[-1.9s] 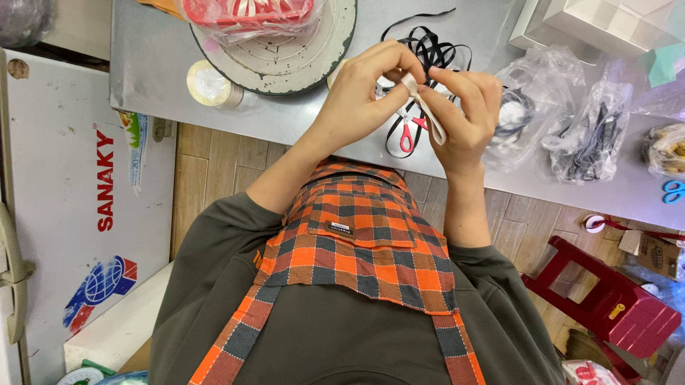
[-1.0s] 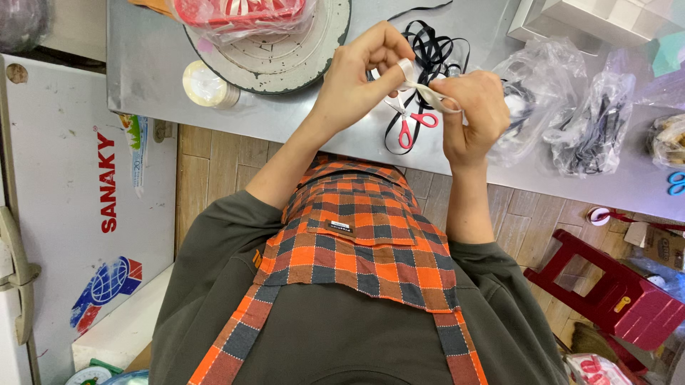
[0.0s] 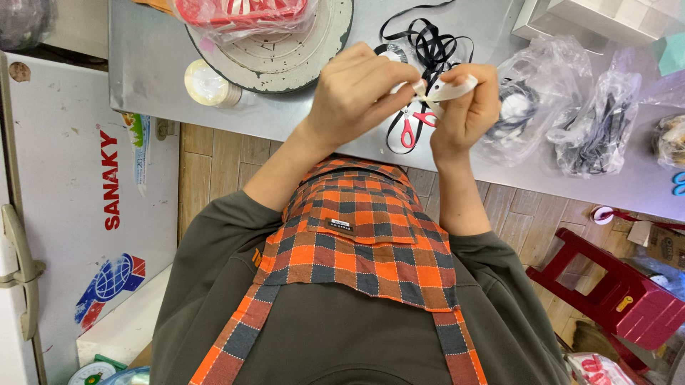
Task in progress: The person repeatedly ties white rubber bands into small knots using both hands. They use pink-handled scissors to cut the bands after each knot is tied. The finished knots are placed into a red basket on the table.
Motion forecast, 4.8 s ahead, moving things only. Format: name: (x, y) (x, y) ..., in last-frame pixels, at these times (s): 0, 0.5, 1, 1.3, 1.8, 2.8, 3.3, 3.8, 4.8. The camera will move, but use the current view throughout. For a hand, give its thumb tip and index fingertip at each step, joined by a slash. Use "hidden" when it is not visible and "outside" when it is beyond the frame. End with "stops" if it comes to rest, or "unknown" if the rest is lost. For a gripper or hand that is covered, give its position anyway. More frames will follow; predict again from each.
white ribbon bow: (430, 95) (438, 90) (450, 82) (451, 93) (449, 95) (426, 90) (427, 89) (423, 90) (431, 86)
left hand: (418, 84)/(415, 77) (418, 102)/(410, 61) (419, 110)/(408, 68) (419, 113)/(400, 74) (410, 125)/(392, 88) (414, 78)/(414, 68) (409, 74)/(392, 66) (413, 93)/(395, 57) (410, 89)/(427, 63)
right hand: (468, 76)/(453, 77) (486, 80)/(491, 63) (502, 63)/(517, 63) (486, 65)/(517, 74) (469, 59)/(511, 64) (434, 72)/(440, 53) (446, 76)/(473, 86) (446, 73)/(460, 88) (448, 69)/(465, 76)

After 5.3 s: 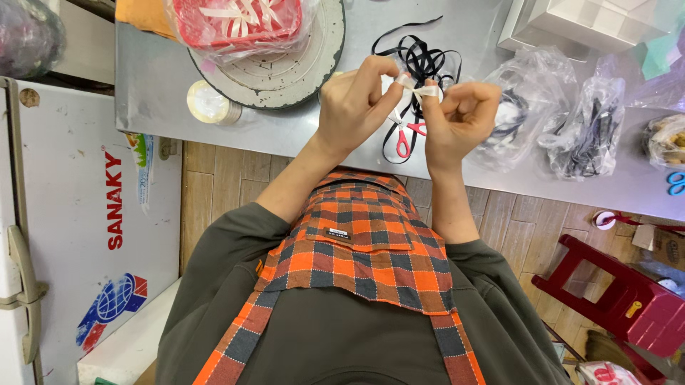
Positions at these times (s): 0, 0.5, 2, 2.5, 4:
white ribbon bow: (415, 91) (412, 97) (411, 93) (424, 88) (389, 45)
pink-handled scissors: (407, 133) (407, 133) (407, 133) (407, 133) (425, 139)
left hand: (399, 77)/(390, 75) (398, 88)/(386, 62) (399, 105)/(398, 61) (413, 123)/(410, 88) (379, 106)/(390, 68)
right hand: (430, 85)/(456, 97) (422, 91)/(444, 95) (421, 100)/(426, 101) (430, 91)/(437, 91) (429, 165)/(420, 134)

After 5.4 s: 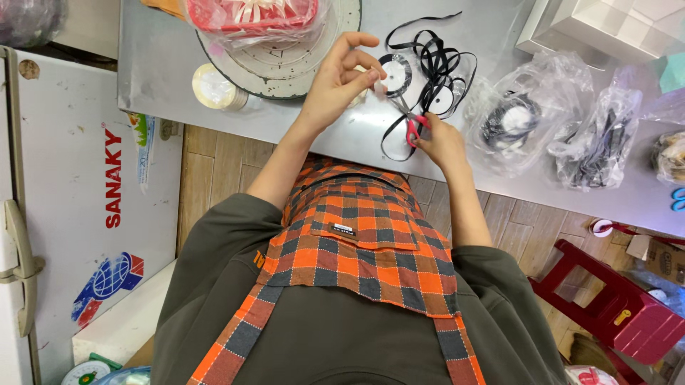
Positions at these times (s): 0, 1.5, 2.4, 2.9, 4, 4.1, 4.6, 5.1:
white ribbon bow: hidden (424, 102) (433, 85) (434, 91) (423, 98) (430, 96) (435, 93) (430, 92)
left hand: (377, 74)/(374, 42) (412, 100)/(419, 89) (426, 84)/(432, 73) (427, 96)/(435, 85) (419, 83)/(424, 54) (421, 89)/(424, 55) (422, 88)/(428, 82) (426, 84)/(421, 47)
right hand: (412, 139)/(427, 112) (451, 105)/(444, 112) (456, 94)/(457, 79) (443, 83)/(435, 89) (435, 102)/(437, 97) (434, 99)/(443, 88) (444, 90)/(456, 89) (448, 90)/(461, 94)

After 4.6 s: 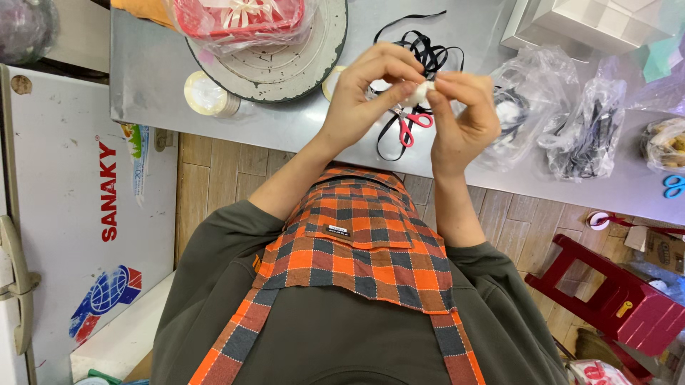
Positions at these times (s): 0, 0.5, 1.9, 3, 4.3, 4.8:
left hand: (409, 88)/(414, 83) (413, 85)/(406, 49) (410, 107)/(409, 70) (396, 80)/(405, 59) (407, 97)/(403, 89) (395, 80)/(393, 60)
right hand: (430, 90)/(441, 89) (434, 90)/(447, 93) (423, 96)/(416, 90) (423, 96)/(425, 92) (442, 78)/(437, 77) (465, 77)/(458, 59)

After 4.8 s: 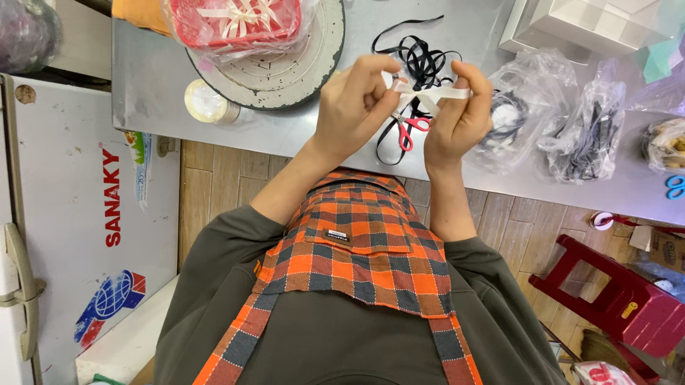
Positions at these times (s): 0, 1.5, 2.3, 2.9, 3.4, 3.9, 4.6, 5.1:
white ribbon bow: (420, 94) (406, 104) (423, 108) (418, 108) (419, 105) (415, 97) (428, 78) (419, 78)
left hand: (395, 85)/(393, 66) (398, 91)/(403, 74) (405, 120)/(395, 76) (401, 110)/(414, 81) (405, 92)/(392, 79) (399, 86)/(393, 59) (416, 107)/(395, 76) (407, 86)/(385, 50)
right hand: (465, 81)/(458, 64) (420, 90)/(429, 89) (445, 93)/(460, 113) (433, 95)/(459, 100) (440, 96)/(455, 119) (433, 97)/(458, 96) (430, 83)/(430, 89) (419, 86)/(423, 92)

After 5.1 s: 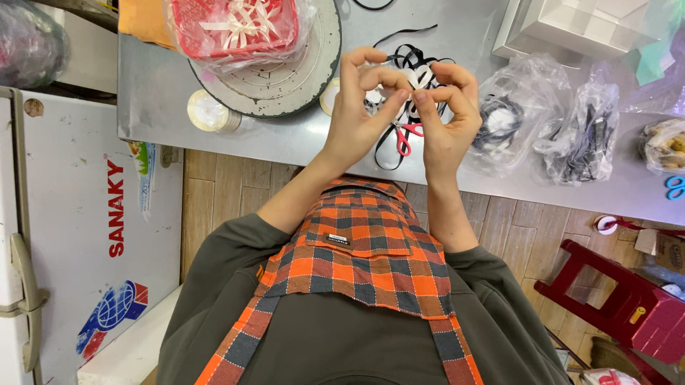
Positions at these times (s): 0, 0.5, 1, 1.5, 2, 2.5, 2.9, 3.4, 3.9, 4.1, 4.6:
white ribbon bow: (416, 86) (415, 95) (430, 92) (393, 66) (380, 51) (391, 34) (413, 52) (414, 54) (410, 51) (381, 32) (387, 52)
pink-handled scissors: (405, 133) (405, 133) (405, 133) (403, 131) (400, 132) (460, 133) (427, 136) (425, 141) (416, 146) stops
left hand: (405, 94)/(383, 59) (403, 88)/(404, 65) (420, 134)/(411, 106) (393, 107)/(386, 96) (391, 106)/(395, 74) (389, 102)/(399, 66) (402, 118)/(416, 84) (398, 121)/(413, 87) (395, 123)/(412, 83) (380, 100)/(392, 66) (389, 95)/(397, 75)
right hand: (416, 93)/(420, 99) (421, 105)/(430, 102) (435, 94)/(444, 95) (400, 150)/(406, 127) (400, 142)/(406, 129) (458, 162)/(451, 118) (432, 169)/(425, 128) (428, 174)/(420, 133) (420, 173)/(416, 142) (424, 166)/(417, 136) (420, 158)/(421, 136)

